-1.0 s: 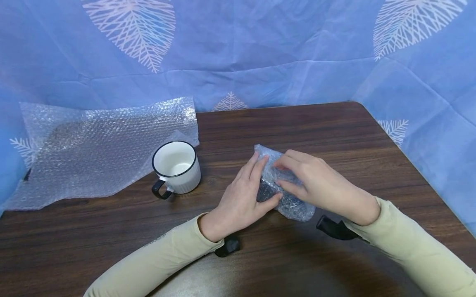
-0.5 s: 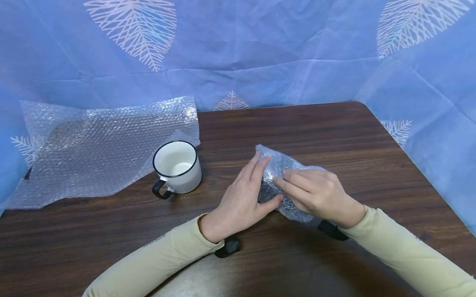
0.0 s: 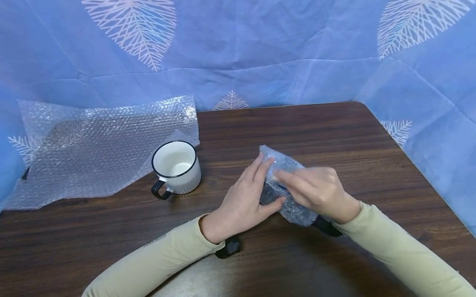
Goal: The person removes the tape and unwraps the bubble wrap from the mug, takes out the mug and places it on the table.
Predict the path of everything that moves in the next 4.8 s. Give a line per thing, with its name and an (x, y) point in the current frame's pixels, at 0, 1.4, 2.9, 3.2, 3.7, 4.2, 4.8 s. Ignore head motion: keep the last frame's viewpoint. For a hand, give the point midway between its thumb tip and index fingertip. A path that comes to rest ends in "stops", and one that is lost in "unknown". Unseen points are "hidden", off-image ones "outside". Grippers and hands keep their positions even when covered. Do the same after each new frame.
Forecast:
clear bubble wrap sheet: (287, 187) (294, 184) (292, 178) (292, 179) (293, 183) (290, 191) (290, 194)
left hand: (283, 178) (274, 169) (276, 176) (276, 174) (271, 191) (264, 223) (258, 228)
right hand: (284, 179) (309, 162) (300, 197) (298, 200) (309, 202) (315, 196) (313, 199)

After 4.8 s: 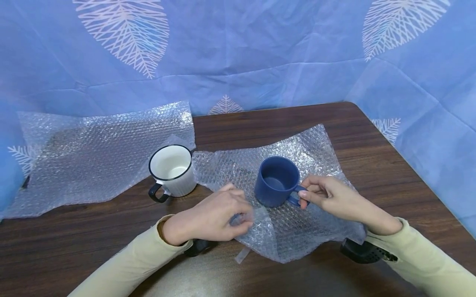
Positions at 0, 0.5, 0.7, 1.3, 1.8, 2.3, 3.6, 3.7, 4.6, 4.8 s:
blue mug: (277, 181) (286, 175) (291, 170) (315, 157) (328, 152) (342, 149) (297, 136) (292, 136) (255, 151) (257, 157)
clear bubble wrap sheet: (283, 192) (287, 190) (294, 187) (314, 175) (327, 169) (342, 165) (348, 164) stops
left hand: (254, 226) (262, 226) (266, 223) (277, 208) (277, 205) (256, 206) (229, 205) stops
right hand: (306, 197) (314, 188) (319, 183) (339, 169) (352, 163) (367, 160) (322, 151) (317, 151) (278, 164) (277, 168)

